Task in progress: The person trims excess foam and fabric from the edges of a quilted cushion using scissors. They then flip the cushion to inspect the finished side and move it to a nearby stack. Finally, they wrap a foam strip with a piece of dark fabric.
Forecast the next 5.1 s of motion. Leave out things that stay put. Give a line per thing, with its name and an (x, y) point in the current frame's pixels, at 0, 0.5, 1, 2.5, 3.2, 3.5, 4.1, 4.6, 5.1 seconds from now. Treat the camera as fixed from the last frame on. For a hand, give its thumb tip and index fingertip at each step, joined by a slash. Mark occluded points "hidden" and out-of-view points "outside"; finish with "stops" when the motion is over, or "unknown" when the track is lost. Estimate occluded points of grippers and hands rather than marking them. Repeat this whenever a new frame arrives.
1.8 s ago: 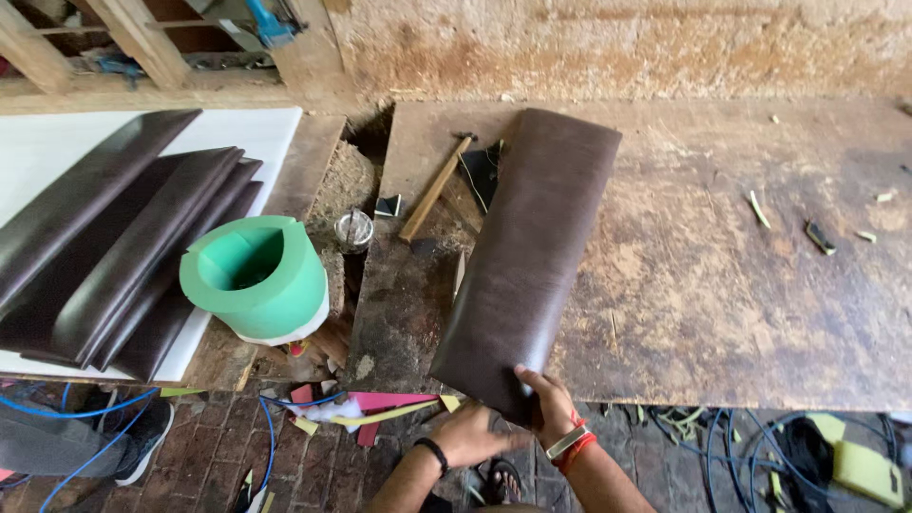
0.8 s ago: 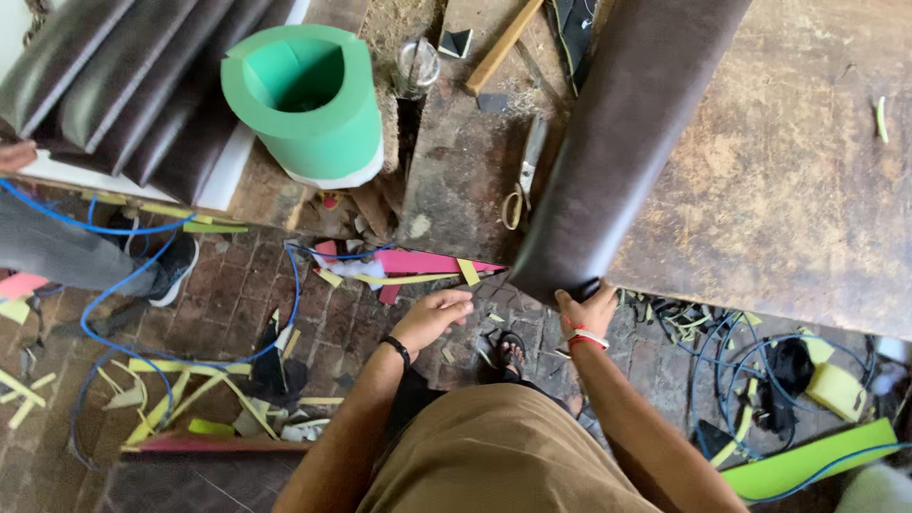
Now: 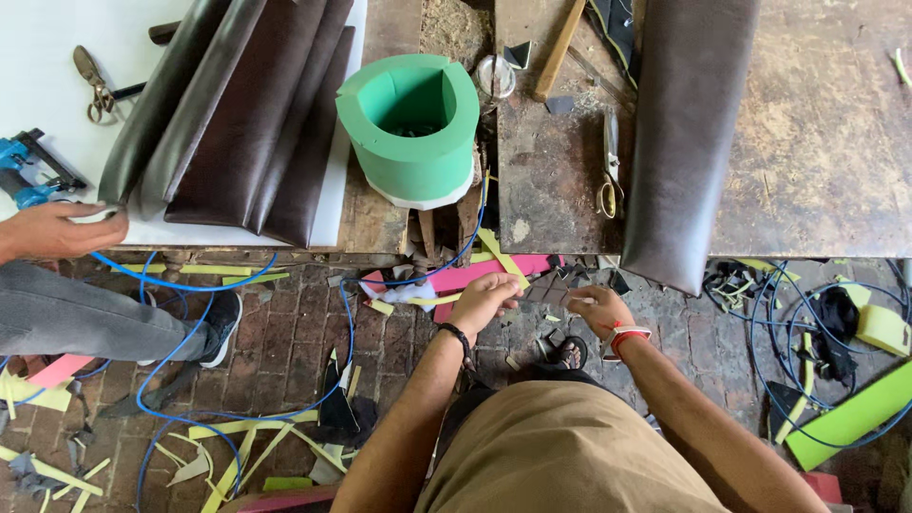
left hand: (511, 285)/(517, 283) (488, 279)/(493, 279) (413, 340)/(412, 332) outside/(47, 512) outside outside outside outside outside
right hand: (569, 305)/(574, 295) (537, 281)/(536, 274) (441, 303)/(434, 303) outside outside outside outside outside outside

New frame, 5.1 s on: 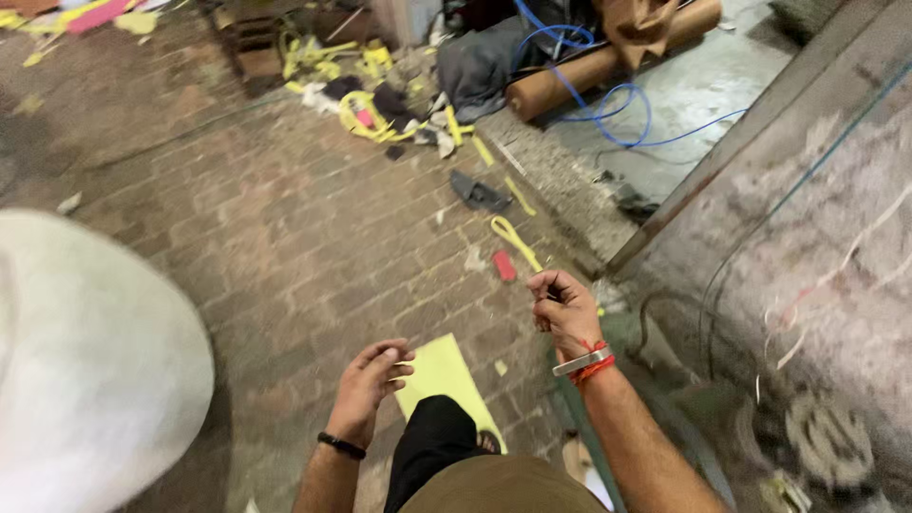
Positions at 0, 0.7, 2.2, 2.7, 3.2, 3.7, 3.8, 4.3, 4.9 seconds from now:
left hand: (392, 351)/(404, 345) (545, 117)/(553, 121) (846, 22)/(846, 35) (907, 22)/(905, 34) outside (886, 140)/(869, 145) (900, 145)/(881, 145) outside/(899, 156) outside
right hand: (534, 305)/(534, 289) (639, 194)/(645, 177) (876, 132)/(877, 134) outside outside outside/(899, 184) outside/(899, 181) outside/(907, 181) outside

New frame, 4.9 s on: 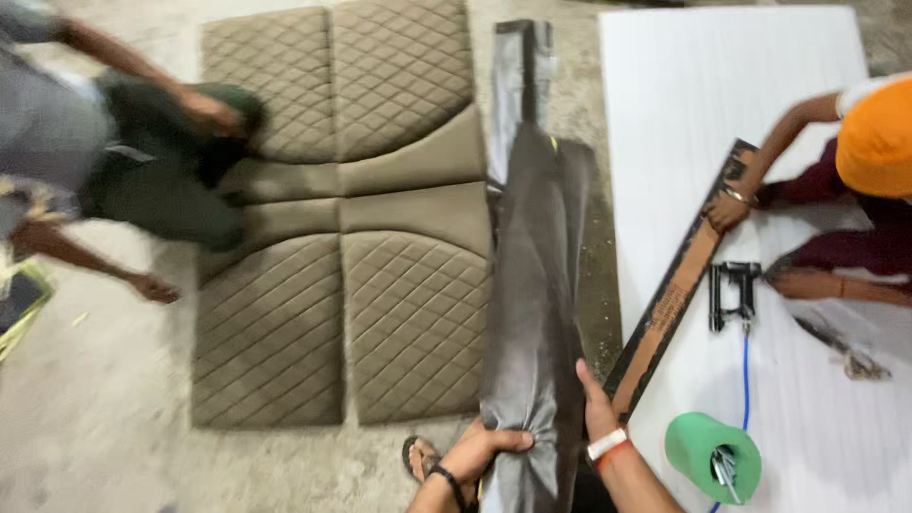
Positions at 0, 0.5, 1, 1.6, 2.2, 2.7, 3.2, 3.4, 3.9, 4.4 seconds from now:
dark leather sheet with tan backing: (539, 321) outside hidden hidden hidden hidden hidden hidden hidden hidden
yellow foam strip: hidden (500, 308) outside outside outside outside hidden hidden outside outside
left hand: (525, 446)/(523, 419) outside outside outside outside outside outside outside outside outside
right hand: (580, 362)/(548, 370) (509, 405)/(469, 467) outside outside outside outside outside outside outside outside

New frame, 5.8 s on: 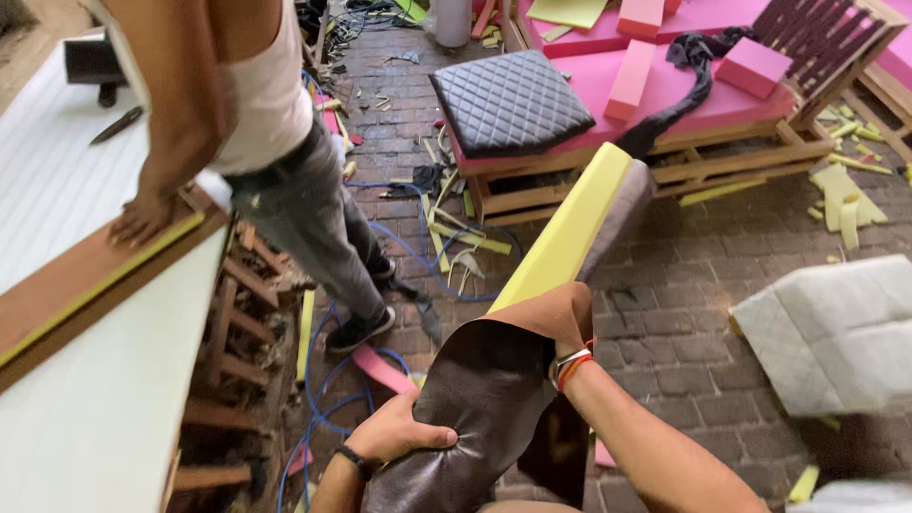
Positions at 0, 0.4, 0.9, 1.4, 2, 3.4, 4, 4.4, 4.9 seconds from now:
dark leather sheet with tan backing: (477, 399) (477, 275) (445, 183) (392, 118) (367, 64) (307, 9) (273, 4) outside outside
yellow foam strip: (566, 235) (547, 60) outside outside outside outside outside stops
foam strip draped in dark leather: (621, 214) (591, 119) (503, 17) outside outside outside (290, 1) (294, 7) (285, 21)
left hand: (454, 439)/(454, 404) (457, 275)/(446, 262) (434, 164)/(418, 165) (375, 81)/(367, 87) (351, 24)/(331, 39) (307, 62)/(299, 86) (320, 77)/(329, 92) (306, 70)/(320, 95) (214, 14)/(211, 35)
right hand: (537, 293)/(519, 291) (524, 179)/(511, 182) (465, 82)/(456, 89) (407, 21)/(402, 30) outside outside outside outside (296, 13)/(280, 9)

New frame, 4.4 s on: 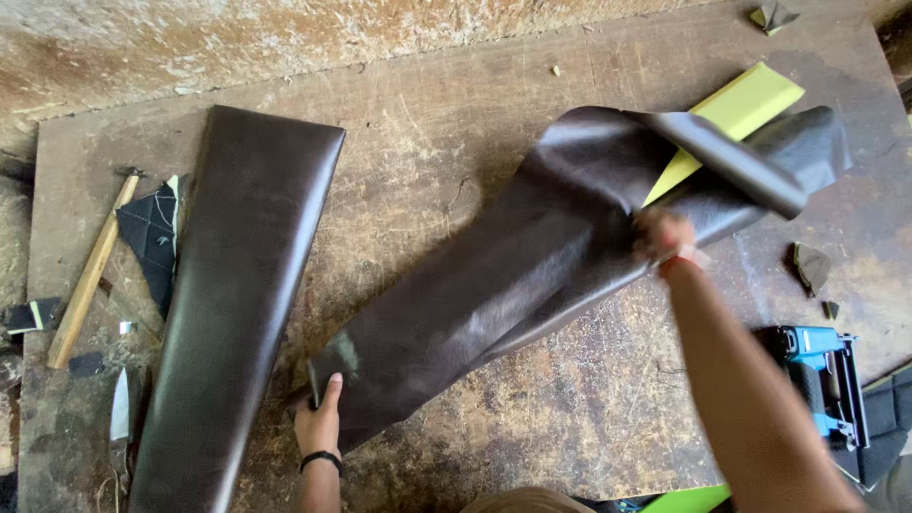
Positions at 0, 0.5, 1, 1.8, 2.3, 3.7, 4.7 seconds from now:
dark leather sheet with tan backing: (527, 249) (501, 148) (671, 195) stops
foam strip draped in dark leather: (598, 278) (534, 276) (524, 292) (497, 339) (496, 318) (480, 339) (493, 381)
left hand: (336, 376)/(319, 394) (280, 248)/(282, 237) (411, 405)/(383, 343) (244, 467)/(242, 471) (308, 447)/(301, 452) (442, 390)/(421, 356) (442, 466)/(422, 381)
right hand: (635, 223)/(643, 214) (545, 302)/(570, 258) (563, 313)/(517, 257) (530, 377)/(529, 371) (510, 355)/(519, 349) (677, 238)/(683, 253) (652, 243)/(659, 238)

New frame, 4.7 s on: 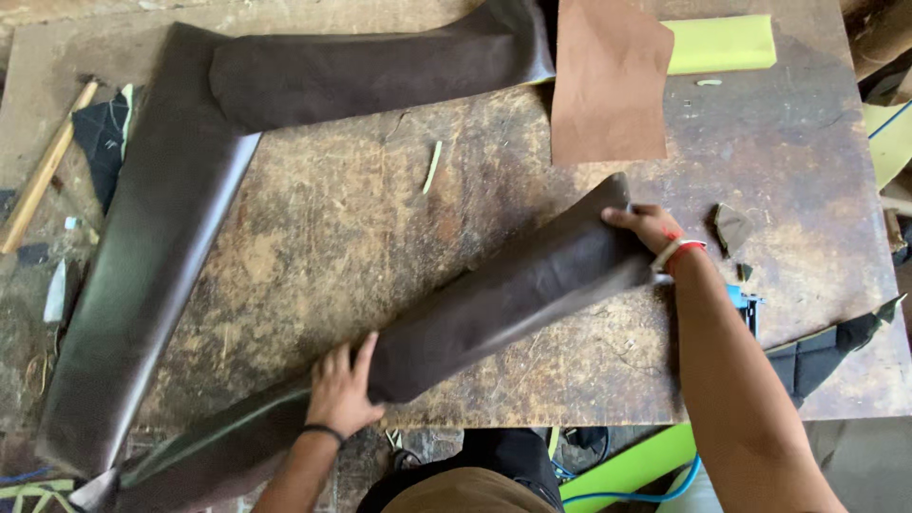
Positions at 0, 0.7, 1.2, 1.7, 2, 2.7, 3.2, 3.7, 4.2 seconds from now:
foam strip draped in dark leather: (442, 335) (407, 401) (388, 410) (328, 405) (309, 435) (326, 412) (310, 420) (313, 420) (329, 417)
blue pneumatic staple gun: (742, 306) (742, 306) (742, 306) (742, 306) (721, 290) (497, 296) (474, 341) stops
left hand: (382, 408)/(371, 326) (396, 440)/(371, 379) (339, 437)/(358, 353) (333, 407)/(315, 376) (297, 438)/(262, 400) (310, 405)/(261, 377) (281, 412)/(307, 380) (296, 424)/(293, 372) (306, 380)/(341, 373)
right hand: (610, 215)/(622, 214) (402, 404)/(442, 383) (368, 399)/(407, 382) (558, 310)/(563, 280) (677, 290)/(714, 269) (515, 310)/(507, 276) (332, 474)/(299, 376) (336, 461)/(307, 372) (344, 459)/(320, 375)

